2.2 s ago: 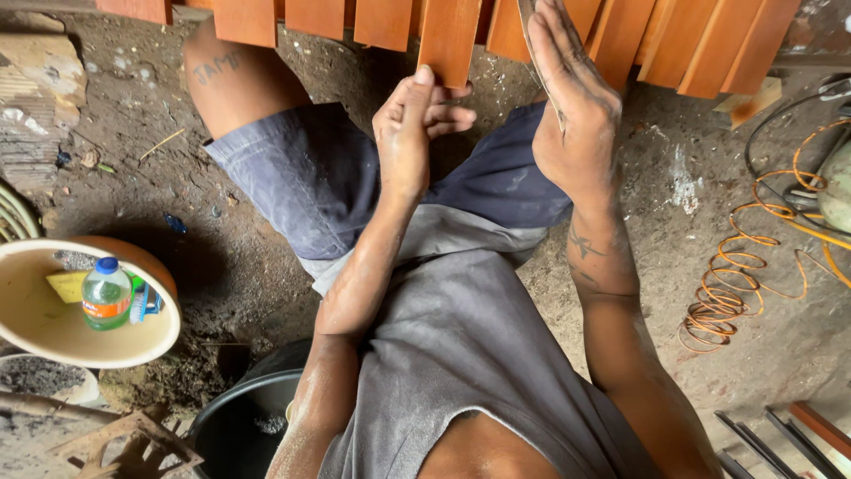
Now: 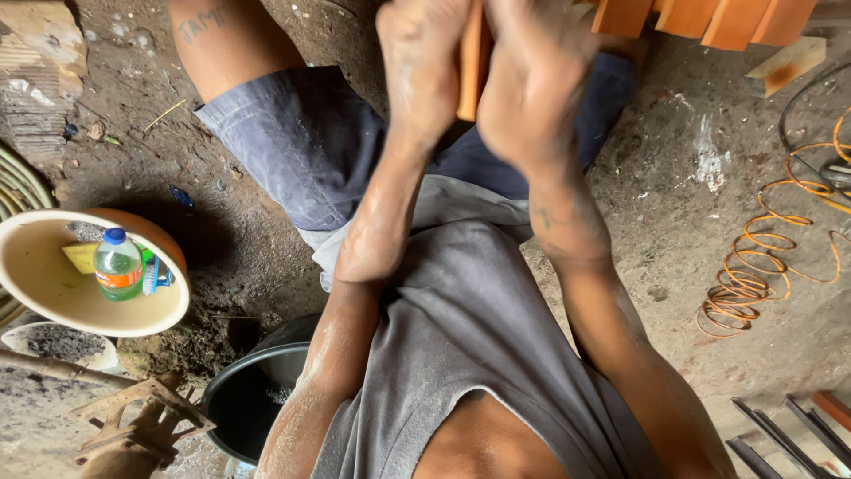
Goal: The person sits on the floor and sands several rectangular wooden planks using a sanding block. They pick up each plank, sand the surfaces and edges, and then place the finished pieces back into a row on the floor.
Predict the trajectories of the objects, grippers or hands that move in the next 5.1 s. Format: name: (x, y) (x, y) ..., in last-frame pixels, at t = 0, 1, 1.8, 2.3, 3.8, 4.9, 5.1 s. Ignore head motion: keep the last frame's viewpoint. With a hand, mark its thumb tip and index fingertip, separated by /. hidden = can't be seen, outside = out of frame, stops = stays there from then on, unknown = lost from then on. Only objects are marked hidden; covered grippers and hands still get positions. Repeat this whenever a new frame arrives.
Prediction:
orange wooden plank: (471, 56) (411, 48) (380, 46) (391, 45) outside outside outside
folded red and tan sandpaper: hidden hidden (453, 151) (448, 151) (461, 118) (469, 114) (480, 103)
left hand: outside/(464, 32) outside outside outside outside outside outside
right hand: (516, 35)/(508, 12) (448, 62)/(386, 9) (503, 178)/(470, 162) (496, 176)/(465, 165) (502, 102)/outside (508, 102)/outside (524, 89)/(493, 32)

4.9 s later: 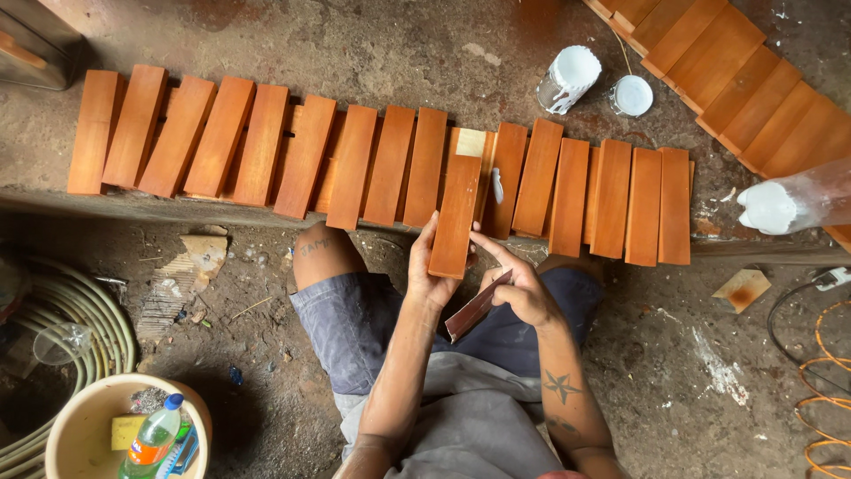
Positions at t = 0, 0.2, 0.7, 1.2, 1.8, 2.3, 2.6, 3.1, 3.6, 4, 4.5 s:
orange wooden plank: (455, 216) (452, 209) (435, 186) (452, 188) (423, 243) (433, 245) (413, 246) (478, 224) (475, 220) (476, 248) (448, 263)
folded red and tan sandpaper: (476, 307) (483, 302) (453, 244) (461, 262) (470, 300) (487, 258) (434, 367) (446, 250) (447, 250) (538, 231) (446, 217)
left hand: (432, 213)/(462, 216) (428, 208)/(459, 208) (427, 209)/(453, 207) (446, 218)/(436, 182) (404, 215)/(412, 209) (397, 220)/(408, 216) (378, 219)/(395, 211) (433, 232)/(460, 220) (440, 223)/(471, 212) (450, 214)/(474, 206) (432, 220)/(453, 198)
right hand: (501, 300)/(475, 237) (510, 294)/(487, 263) (473, 283)/(469, 254) (465, 288)/(463, 237) (491, 310)/(466, 283) (454, 302)/(428, 288) (450, 395)/(425, 385) (456, 281)/(437, 262) (460, 339)/(437, 321) (473, 285)/(455, 257) (460, 319)/(443, 288)

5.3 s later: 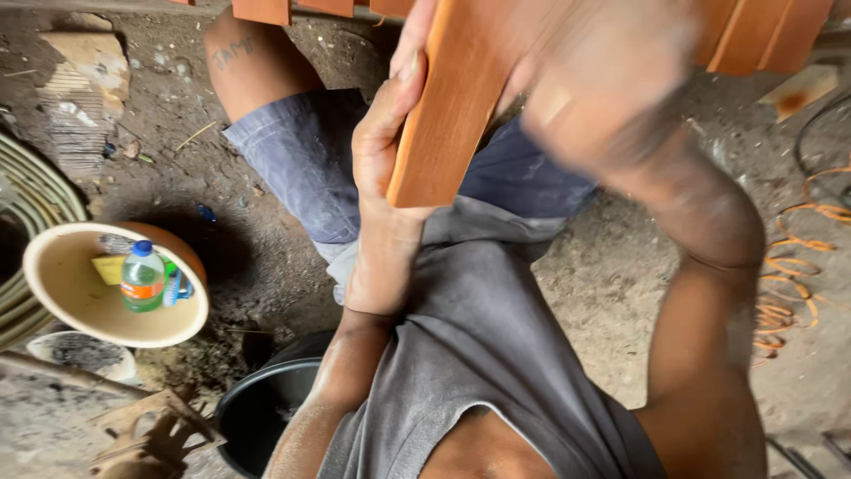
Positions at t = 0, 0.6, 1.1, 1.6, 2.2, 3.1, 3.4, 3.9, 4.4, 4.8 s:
orange wooden plank: (455, 96) (467, 114) (479, 133) (460, 127) (433, 114) (442, 125) (430, 81) (416, 120) (450, 124) (417, 113)
folded red and tan sandpaper: (499, 49) (562, 66) (577, 102) (473, 211) (407, 249) (423, 205) (428, 190) (457, 293) (462, 231) (475, 203)
left hand: (396, 56)/outside (444, 57)/(492, 31) (464, 56)/(507, 36) (445, 37)/(479, 58) (428, 36)/(448, 50) (427, 27)/(449, 61) (409, 22)/(434, 44) (398, 32)/(430, 61) (438, 60)/(464, 22) (395, 45)/(458, 41)
right hand: (475, 141)/(454, 100) (604, 84)/(557, 62) (583, 40)/(515, 18) (525, 225)/(485, 212) (446, 258)/(425, 256) (501, 150)/(476, 98) (478, 294)/(436, 237) (488, 264)/(448, 266) (473, 205)/(419, 192) (565, 208)/(516, 209)

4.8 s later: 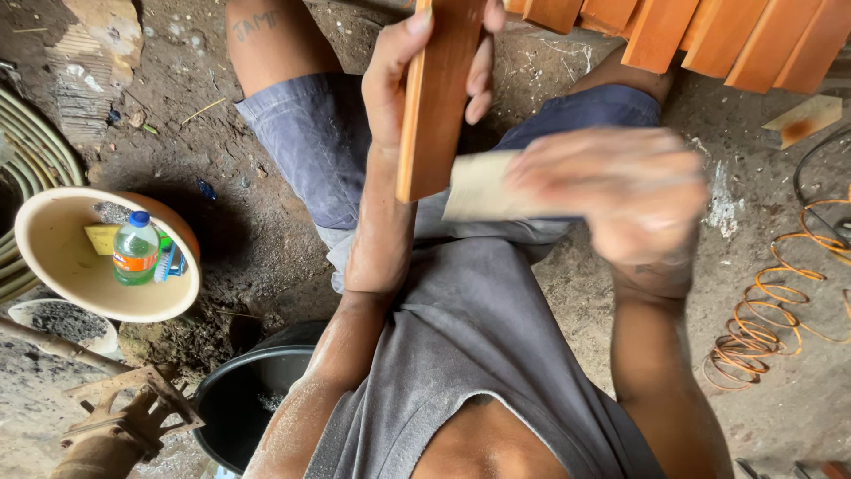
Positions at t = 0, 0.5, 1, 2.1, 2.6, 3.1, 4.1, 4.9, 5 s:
orange wooden plank: (439, 90) (475, 82) (497, 99) (454, 70) (447, 102) (439, 106) (427, 36) outside outside
folded red and tan sandpaper: (495, 186) (513, 85) (557, 111) (435, 165) (407, 220) (410, 240) (404, 210) (536, 157) (550, 158)
left hand: (423, 15)/(488, 17) (428, 10)/(494, 21) (479, 67)/(502, 68) (474, 14)/(497, 67) (470, 26)/(492, 61) (467, 31)/(493, 55) outside/(451, 33) outside outside
right hand: (587, 197)/(539, 194) (513, 142)/(526, 83) (534, 94)/(575, 12) (454, 205)/(431, 185) (431, 255)/(405, 257) (420, 266)/(403, 273) (430, 246)/(414, 251) (558, 178)/(540, 148) (567, 180)/(553, 152)

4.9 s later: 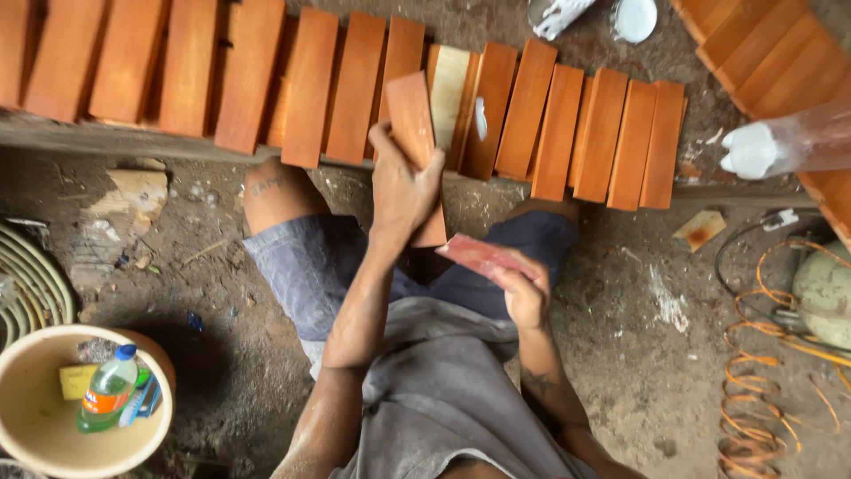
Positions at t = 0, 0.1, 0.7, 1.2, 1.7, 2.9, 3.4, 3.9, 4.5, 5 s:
orange wooden plank: (415, 149) (430, 151) (432, 157) stops
folded red and tan sandpaper: (484, 259) (495, 260) (494, 262) (493, 252) (539, 248) (528, 235) (443, 249) (441, 249) (443, 273) (467, 277)
orange wooden plank: (662, 144) (662, 144) (662, 144) (662, 144) (662, 144) hidden hidden hidden (808, 152) (670, 129)
right hand: (503, 273)/(486, 253) (511, 275)/(497, 256) (510, 272)/(500, 251) (512, 263)/(506, 247) (555, 262)/(552, 245) (538, 251)/(536, 232) (639, 243)/(630, 237) unknown

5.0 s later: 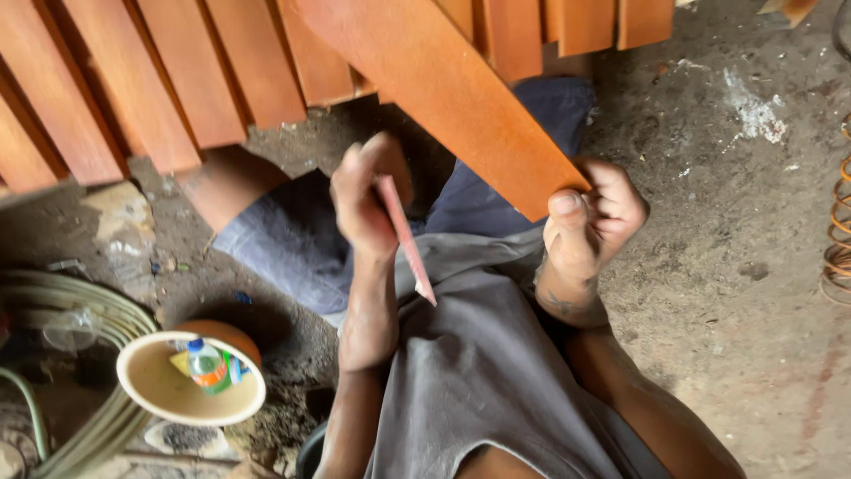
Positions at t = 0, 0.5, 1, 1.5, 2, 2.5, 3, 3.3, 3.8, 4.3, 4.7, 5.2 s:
folded red and tan sandpaper: (404, 239) (426, 219) (423, 205) (429, 191) (535, 135) (513, 136) (518, 128) (511, 129) (475, 140) (400, 187) (446, 66) (440, 266)
orange wooden plank: (445, 93) (403, 127) (395, 128) (362, 127) (333, 160) (342, 171) (339, 176) (345, 170) (372, 150) (365, 126) (407, 132) (328, 164)
left hand: (354, 165)/(391, 183) (450, 153)/(430, 143) (409, 136)/(417, 129) (390, 129)/(380, 119) (330, 128)/(325, 116) (321, 139)/(325, 103) (255, 162)/(325, 105) (304, 143)/(337, 101) (341, 132)/(383, 90) (362, 142)/(356, 85) (420, 144)/(411, 83) (263, 134)/(282, 103)
right hand: (570, 199)/(569, 168) (494, 194)/(502, 161) (486, 209)/(477, 149) (440, 208)/(437, 180) (551, 167)/(529, 117) (527, 173)/(505, 102) (536, 164)/(517, 97) (529, 162)/(509, 98) (470, 181)/(494, 107) (411, 228)/(404, 149) (439, 105)/(449, 19) (462, 269)/(426, 225)

